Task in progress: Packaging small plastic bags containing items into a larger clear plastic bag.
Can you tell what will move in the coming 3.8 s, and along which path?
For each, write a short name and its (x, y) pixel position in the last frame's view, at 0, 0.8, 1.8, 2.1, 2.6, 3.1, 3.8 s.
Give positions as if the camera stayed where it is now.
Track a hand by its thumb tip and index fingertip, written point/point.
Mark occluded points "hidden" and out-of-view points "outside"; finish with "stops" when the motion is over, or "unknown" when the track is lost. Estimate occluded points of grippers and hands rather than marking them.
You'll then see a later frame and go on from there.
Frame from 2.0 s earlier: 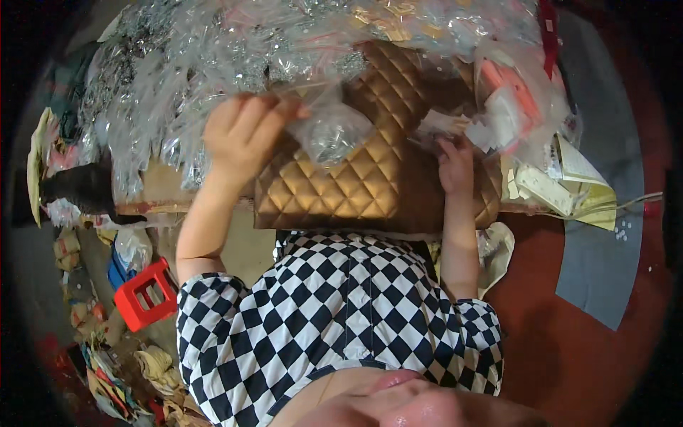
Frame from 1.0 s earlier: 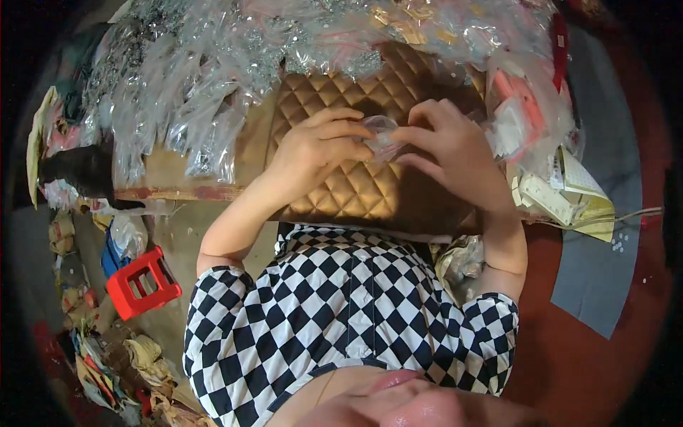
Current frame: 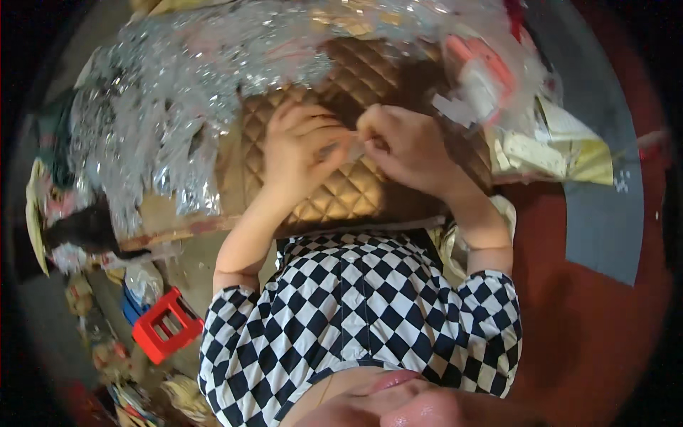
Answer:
clear zip bag of metal hardware: (347, 151) (478, 240) hidden hidden hidden hidden hidden
small clear packets of screws and dowels: hidden hidden (302, 135) (344, 156) (335, 162) (386, 128) (414, 138)
small clear packet of dark parts: hidden hidden hidden (396, 105) (404, 130) (401, 150) hidden
small clear packet with white label: hidden (449, 106) (449, 106) (449, 106) (436, 131) (453, 118) (407, 131)
left hand: (338, 143)/(338, 132) (307, 109)/(313, 91) (293, 120)/(293, 111) (339, 146)/(343, 139) (323, 158)/(325, 141) (388, 123)/(388, 99) (238, 169)/(229, 148)
right hand: (367, 142)/(370, 130) (513, 204)/(512, 197) (381, 74)/(378, 55) (404, 133)/(403, 109) (442, 152)/(442, 132) (454, 129)/(459, 108) (417, 132)/(417, 126)

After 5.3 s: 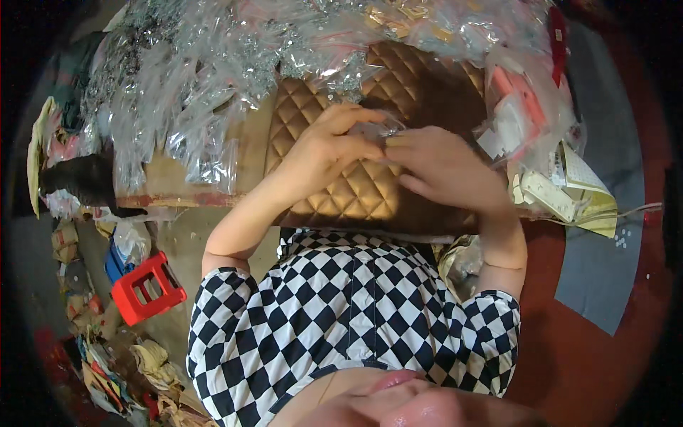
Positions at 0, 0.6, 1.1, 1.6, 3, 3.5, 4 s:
small clear packets of screws and dowels: hidden hidden hidden hidden (339, 92) (358, 120) (350, 129)
left hand: (358, 159)/(378, 154) (348, 143)/(361, 134) (338, 132)/(349, 126) (385, 139)/(387, 120) (322, 98)/(326, 84) (347, 124)/(348, 118) (338, 123)/(338, 101)
right hand: (405, 175)/(399, 160) (400, 170)/(399, 157) (407, 143)/(404, 136) (405, 134)/(410, 122) (452, 83)/(452, 73) (390, 56)/(389, 48) (456, 63)/(459, 59)

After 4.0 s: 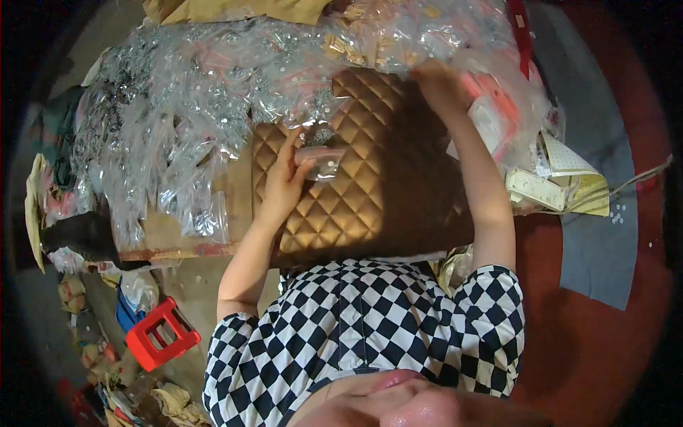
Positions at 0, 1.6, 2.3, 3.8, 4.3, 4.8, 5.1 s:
small clear packets of screws and dowels: (321, 163) (380, 159) (399, 163) hidden hidden hidden hidden
clear zip bag of metal hardware: hidden hidden (310, 182) (319, 177) (338, 179) (343, 178) (482, 245)
left hand: (310, 159)/(306, 138) (270, 171)/(255, 152) (275, 167)/(286, 154) (307, 191)/(307, 178) (338, 180)/(334, 165) (323, 165)/(317, 144) (316, 148)/(313, 120)
right hand: (414, 75)/(417, 71) (384, 165)/(379, 151) (411, 161)/(407, 151) (351, 179)/(347, 171) (355, 168)/(357, 162) (379, 182)/(368, 168) (501, 236)/(497, 229)

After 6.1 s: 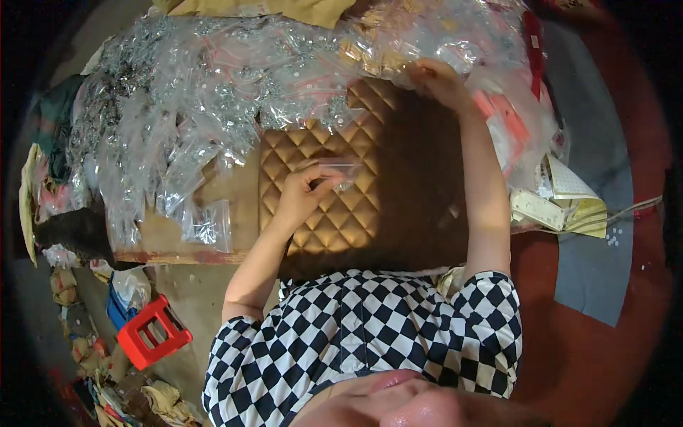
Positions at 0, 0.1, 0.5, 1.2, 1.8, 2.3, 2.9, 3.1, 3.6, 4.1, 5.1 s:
small clear packets of screws and dowels: (340, 174) (349, 175) (345, 175) (338, 187) (333, 184) (333, 183) (372, 184) (352, 196) (401, 167) (424, 130) hidden
small clear packet of dark parts: hidden hidden hidden hidden (450, 150) (418, 187) hidden hidden hidden hidden hidden
clear zip bag of metal hardware: (207, 224) (207, 224) (207, 224) (207, 224) (207, 224) (207, 224) (207, 224) (207, 224) (203, 206) (358, 190) (352, 198)
left hand: (337, 183)/(338, 178) (340, 172)/(343, 166) (340, 174)/(338, 149) (326, 179)/(331, 174) (331, 183)/(334, 171) (322, 180)/(324, 175) (361, 194)/(360, 186) (329, 200)/(320, 181) (200, 202)/(198, 184) (334, 190)/(345, 181) (327, 217)/(336, 204)
right hand: (410, 79)/(406, 74) (395, 109)/(391, 105) (428, 92)/(429, 84) (406, 93)/(411, 91) (468, 162)/(469, 158) (434, 187)/(434, 171) (386, 184)/(381, 170) (370, 186)/(362, 168) (413, 168)/(415, 155) (435, 127)/(435, 118) (385, 203)/(384, 193)

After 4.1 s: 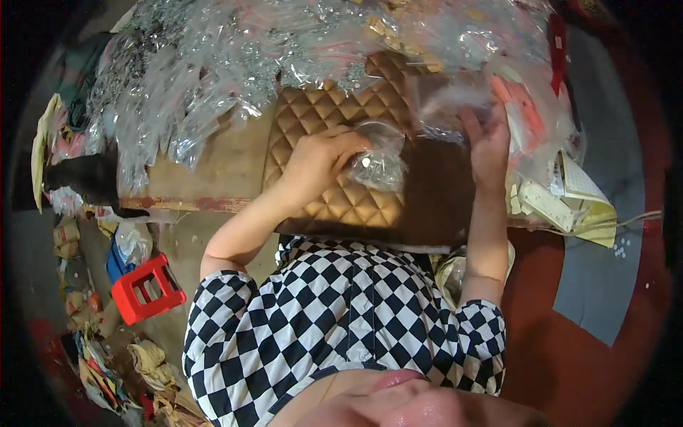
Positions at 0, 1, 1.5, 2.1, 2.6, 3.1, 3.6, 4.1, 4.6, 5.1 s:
clear zip bag of metal hardware: (376, 158) (368, 165) (375, 166) (372, 168) (475, 268) hidden hidden hidden hidden hidden
small clear packets of screws and dowels: hidden hidden hidden hidden hidden (362, 132) (361, 129) (328, 146) (326, 142) (332, 143)
small clear packets with white label: hidden hidden hidden hidden hidden hidden hidden (433, 109) (487, 151) (449, 170)
left hand: (351, 154)/(363, 145) (340, 179)/(351, 167) (382, 158)/(382, 140) (354, 143)/(360, 141) (351, 102)/(359, 87) (350, 120)/(354, 113) (346, 125)/(350, 116) (317, 130)/(317, 115) (312, 133)/(316, 132) (313, 123)/(319, 126)
right hand: (462, 105)/(462, 97) (403, 173)/(403, 162) (403, 153)/(407, 143) (377, 170)/(379, 148) (509, 226)/(508, 218) (418, 63)/(420, 55) (455, 78)/(459, 74) (449, 102)/(454, 90) (497, 155)/(495, 146) (458, 174)/(459, 154)

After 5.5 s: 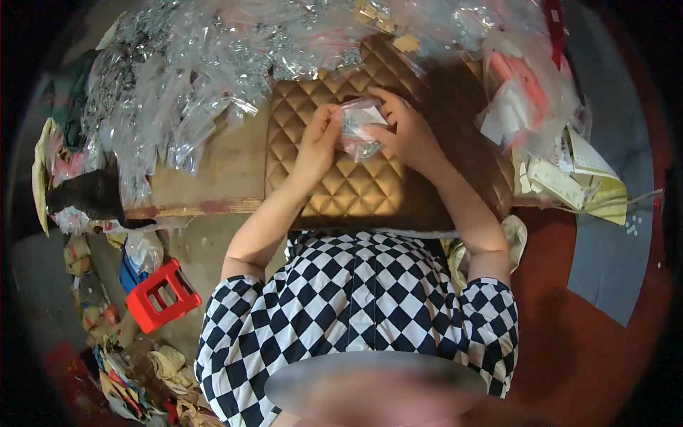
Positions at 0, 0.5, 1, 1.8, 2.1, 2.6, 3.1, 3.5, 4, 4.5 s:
small clear packets of screws and dowels: (361, 128) (354, 131) (417, 125) (377, 101) hidden hidden hidden hidden hidden hidden
clear zip bag of metal hardware: hidden hidden hidden (354, 145) (348, 161) (352, 143) (364, 146) (351, 134) (498, 230) hidden
left hand: (338, 114)/(346, 116) (337, 142)/(346, 131) (200, 115)/(203, 95) (336, 144)/(341, 138) (332, 160)/(342, 155) (311, 141)/(322, 135) (371, 147)/(373, 123) (320, 115)/(319, 107) (334, 70)/(334, 55) (335, 44)/(336, 42)
right hand: (372, 132)/(373, 106) (365, 133)/(352, 117) (428, 124)/(427, 113) (410, 88)/(413, 71) (339, 149)/(344, 139) (393, 143)/(393, 135) (392, 131)/(395, 122) (385, 136)/(390, 120) (520, 225)/(515, 214) (433, 76)/(445, 52)

